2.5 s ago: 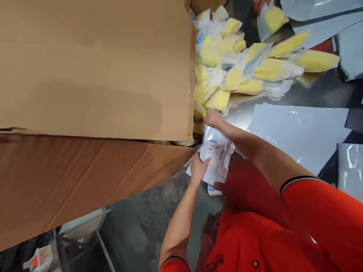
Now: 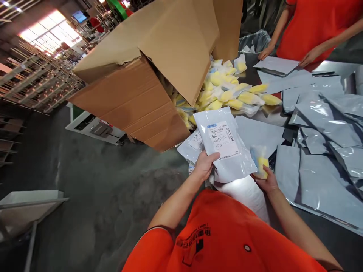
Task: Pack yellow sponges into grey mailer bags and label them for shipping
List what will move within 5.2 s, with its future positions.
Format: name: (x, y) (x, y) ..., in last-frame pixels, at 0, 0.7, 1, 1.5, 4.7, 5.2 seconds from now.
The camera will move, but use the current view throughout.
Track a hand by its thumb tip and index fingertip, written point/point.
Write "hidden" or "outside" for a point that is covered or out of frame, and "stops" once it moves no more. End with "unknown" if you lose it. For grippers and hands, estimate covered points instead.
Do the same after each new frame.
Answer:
yellow sponge in clear wrapper: (260, 162) (248, 153) (246, 157) (237, 161) hidden hidden
white labelled pouch: (225, 144) (222, 145) (215, 147) (205, 147) stops
grey mailer bag: (261, 136) (261, 136) (261, 136) (261, 136) (252, 141) (253, 146)
left hand: (223, 155)/(221, 148) (220, 155)/(219, 149) (210, 153)/(210, 148) (237, 156)/(235, 156) (251, 153)/(254, 156) (247, 159)/(248, 162)
right hand: (261, 166)/(258, 162) (247, 164)/(247, 160) (247, 160)/(255, 157) (238, 164)/(235, 163) unknown

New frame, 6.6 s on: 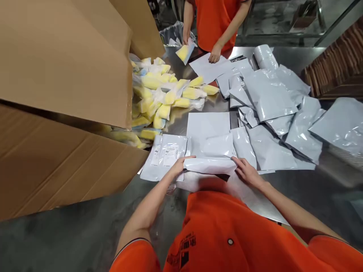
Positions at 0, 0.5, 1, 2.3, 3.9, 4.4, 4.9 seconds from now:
grey mailer bag: (210, 157) (205, 136) (215, 120) (217, 159) (215, 164) (204, 151) (214, 158)
left hand: (191, 163)/(195, 159) (181, 119)/(180, 124) (182, 127)/(183, 125) (208, 163)/(207, 156) (217, 165)/(215, 152) unknown
right hand: (237, 168)/(231, 157) (234, 145)/(232, 129) (243, 127)/(239, 122) (233, 159)/(240, 159) (202, 141)/(205, 144) (203, 139)/(204, 142) (291, 116)/(310, 130)

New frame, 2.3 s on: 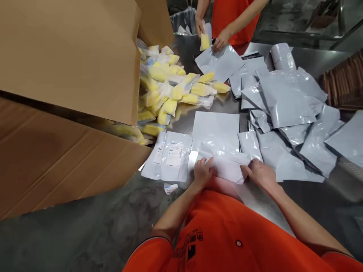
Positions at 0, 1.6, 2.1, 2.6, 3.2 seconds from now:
grey mailer bag: (223, 162) (221, 168) (211, 153) (220, 160) (222, 160)
left hand: (213, 166)/(212, 158) (223, 169)/(221, 155) unknown
right hand: (240, 164)/(247, 164) (209, 143)/(212, 146) (210, 141)/(211, 144) (325, 131)/(341, 147) (239, 164)/(238, 164)

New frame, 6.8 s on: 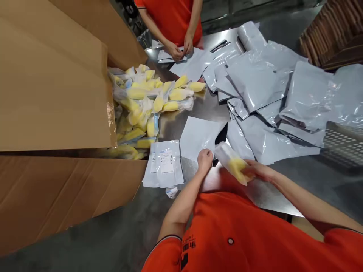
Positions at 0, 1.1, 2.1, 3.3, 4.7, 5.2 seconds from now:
grey mailer bag: (201, 141) (208, 144) (199, 140) (209, 161) stops
left hand: (209, 153)/(213, 155) (191, 166)/(196, 154) (170, 143)/(173, 150) (193, 168)/(190, 164) (193, 162)/(195, 164) (218, 166)/(216, 156)

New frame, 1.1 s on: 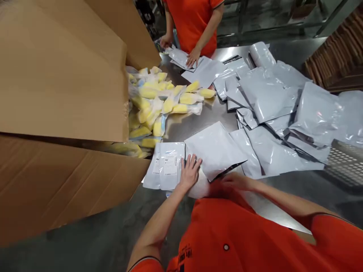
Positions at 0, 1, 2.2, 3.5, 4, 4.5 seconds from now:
grey mailer bag: (214, 150) (209, 145) (214, 167) (215, 165) (215, 166) (211, 160)
left hand: (196, 170)/(202, 158) (181, 144)/(182, 151) (198, 172)/(196, 168) (198, 166)/(200, 169) (224, 173)/(222, 162) (221, 169)/(214, 156)
right hand: (220, 175)/(223, 178) (236, 135)/(241, 140) (230, 157)/(235, 163) (197, 164)/(200, 165) (197, 154)/(198, 156) (230, 151)/(229, 151)

